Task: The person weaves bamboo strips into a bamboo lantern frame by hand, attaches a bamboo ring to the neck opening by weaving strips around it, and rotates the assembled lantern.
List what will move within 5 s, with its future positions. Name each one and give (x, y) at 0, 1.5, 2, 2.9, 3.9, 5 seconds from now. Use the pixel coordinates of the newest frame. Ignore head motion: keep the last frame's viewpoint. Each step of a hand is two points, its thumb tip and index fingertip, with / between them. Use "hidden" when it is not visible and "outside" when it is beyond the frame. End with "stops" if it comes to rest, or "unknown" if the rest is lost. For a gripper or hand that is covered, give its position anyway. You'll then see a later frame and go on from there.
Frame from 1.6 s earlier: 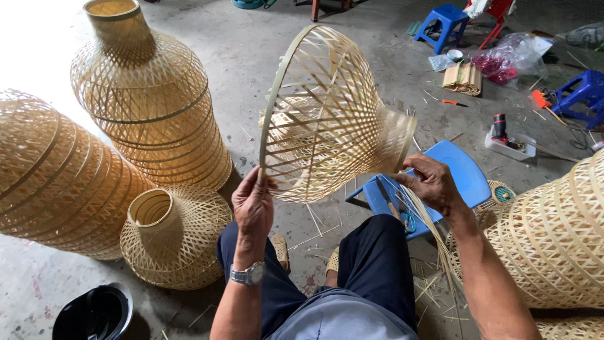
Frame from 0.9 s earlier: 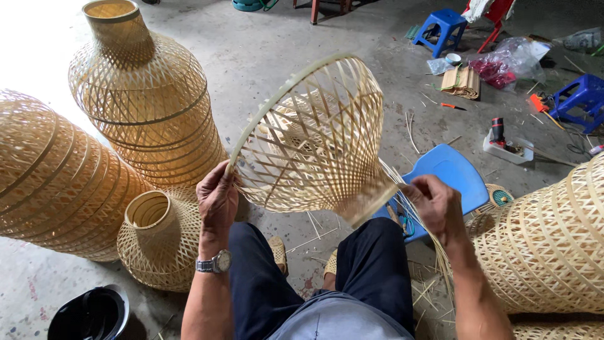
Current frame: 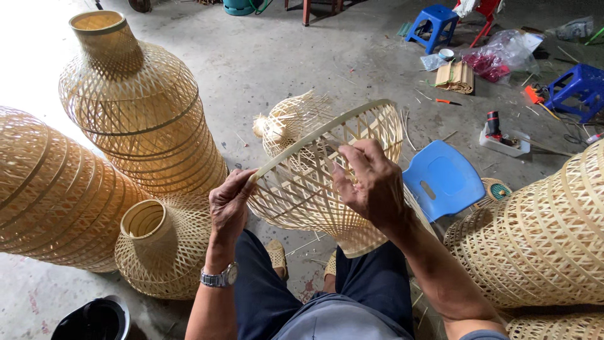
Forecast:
bell-shaped woven bamboo lantern frame: (328, 175) (332, 174) (333, 173) (330, 188) (325, 186) (322, 157)
left hand: (256, 182)/(259, 171) (266, 185)/(269, 172) (270, 186)/(271, 173) (274, 188)/(275, 175) (267, 184)/(267, 171) (267, 173)/(267, 162)
right hand: (339, 167)/(344, 148) (328, 170)/(334, 148) (326, 175)/(329, 148) (327, 142)/(324, 144) (330, 129)/(335, 118) (303, 185)/(298, 160)

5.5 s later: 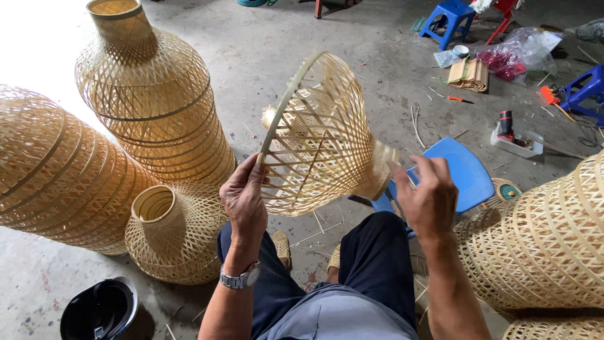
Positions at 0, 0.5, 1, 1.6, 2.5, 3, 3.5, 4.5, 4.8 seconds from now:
bell-shaped woven bamboo lantern frame: (323, 140) (338, 132) (337, 139) (333, 161) (312, 192) (318, 210) stops
thin bamboo weaving strip: hidden (416, 231) (419, 237) (435, 270) (413, 283) (376, 252) (337, 219) hidden hidden
left hand: (260, 167)/(262, 155) (257, 167)/(266, 155) (266, 142)/(274, 135) (260, 159)/(274, 152) (235, 166)/(253, 163) (254, 166)/(268, 164) (260, 170)/(273, 167) (257, 169)/(270, 164) (257, 169)/(270, 163)
right hand: (392, 167)/(406, 162) (400, 171)/(400, 174) (405, 173)/(403, 171) (463, 208)/(442, 206) (401, 239)/(390, 236) (408, 240)/(401, 237) (352, 236)/(339, 218) (345, 237)/(336, 218) (351, 233)/(336, 218)

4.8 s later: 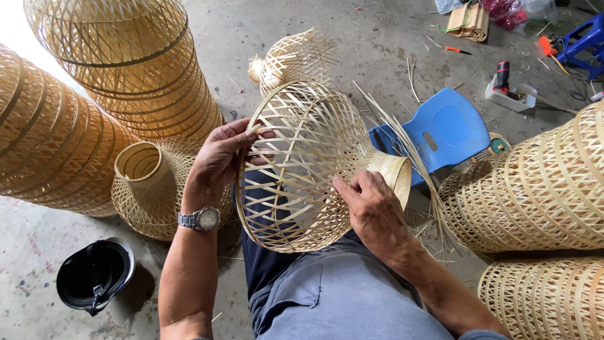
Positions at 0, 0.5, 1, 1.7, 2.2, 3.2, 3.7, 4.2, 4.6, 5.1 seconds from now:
bell-shaped woven bamboo lantern frame: (316, 168) (316, 170) (316, 172) (317, 172) (317, 173) (317, 173) (316, 176) (311, 177) (308, 178) (307, 180)
thin bamboo weaving strip: hidden hidden hidden hidden (378, 244) (380, 243) hidden hidden hidden (378, 230)
left hand: (253, 128)/(267, 122) (252, 132)/(265, 125) (253, 133)/(267, 127) (254, 135)/(269, 129) (259, 138)/(273, 130) (256, 142)/(270, 131) (256, 159)/(280, 139) (262, 179)/(271, 142) (255, 184)/(272, 153) (252, 184)/(272, 156)
right hand: (352, 195)/(337, 180) (348, 199)/(333, 177) (345, 207)/(333, 183) (345, 206)/(333, 182) (326, 185)/(321, 164) (314, 177)/(319, 166) (319, 177)/(317, 164) (320, 177)/(313, 168) (312, 185)/(306, 171) (308, 188)/(304, 178)

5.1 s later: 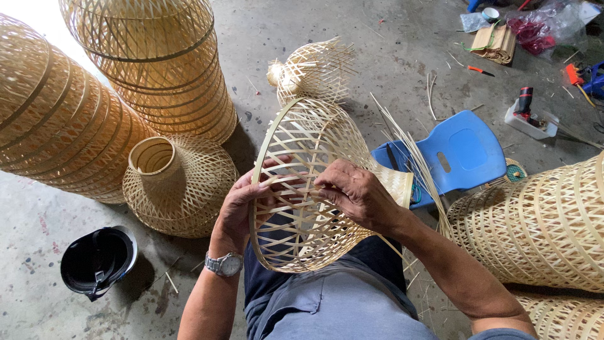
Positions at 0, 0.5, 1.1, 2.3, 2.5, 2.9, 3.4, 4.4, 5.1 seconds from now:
left hand: (267, 185)/(288, 158) (268, 187)/(292, 160) (269, 186)/(293, 158) (270, 186)/(287, 156) (272, 186)/(289, 155) (274, 185)/(294, 157) (267, 179)/(287, 150) (275, 177)/(294, 150) (280, 186)/(299, 158)
right hand: (321, 195)/(318, 184) (325, 198)/(326, 191) (330, 201)/(322, 190) (332, 199)/(329, 185) (331, 200)/(331, 191) (332, 197)/(333, 189) (341, 203)/(341, 187) (342, 195)/(342, 192) (334, 200)/(332, 178)

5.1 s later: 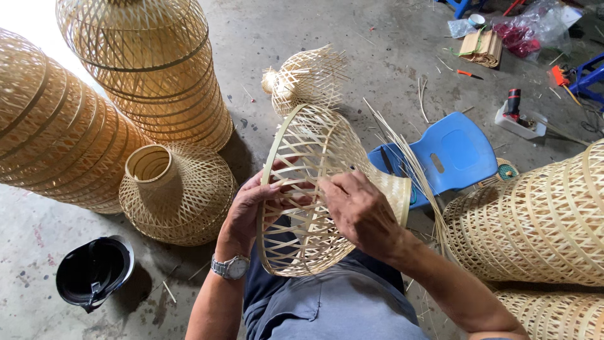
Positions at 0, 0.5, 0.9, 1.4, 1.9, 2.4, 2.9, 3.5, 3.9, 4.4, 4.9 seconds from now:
left hand: (276, 189)/(294, 161) (284, 189)/(301, 162) (283, 190)/(298, 163) stops
right hand: (329, 201)/(327, 180) (325, 189)/(315, 180) (327, 195)/(308, 182) (317, 184)/(319, 182) (319, 197)/(312, 180) (327, 197)/(307, 175) (316, 192)/(315, 184) (321, 188)/(323, 183) (315, 185)/(319, 175) (322, 194)/(308, 175) (316, 192)/(312, 177)

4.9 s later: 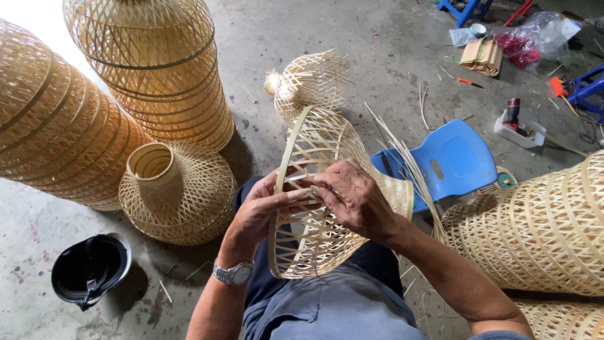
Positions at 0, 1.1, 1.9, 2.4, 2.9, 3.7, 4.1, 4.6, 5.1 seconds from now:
left hand: (292, 193)/(304, 170) (296, 189)/(305, 165) (298, 191)/(308, 168) (289, 183)/(304, 166) (297, 169)/(308, 170) (297, 170)/(309, 173) (296, 170)/(307, 173) (292, 168)/(304, 173) (290, 169)/(304, 171)

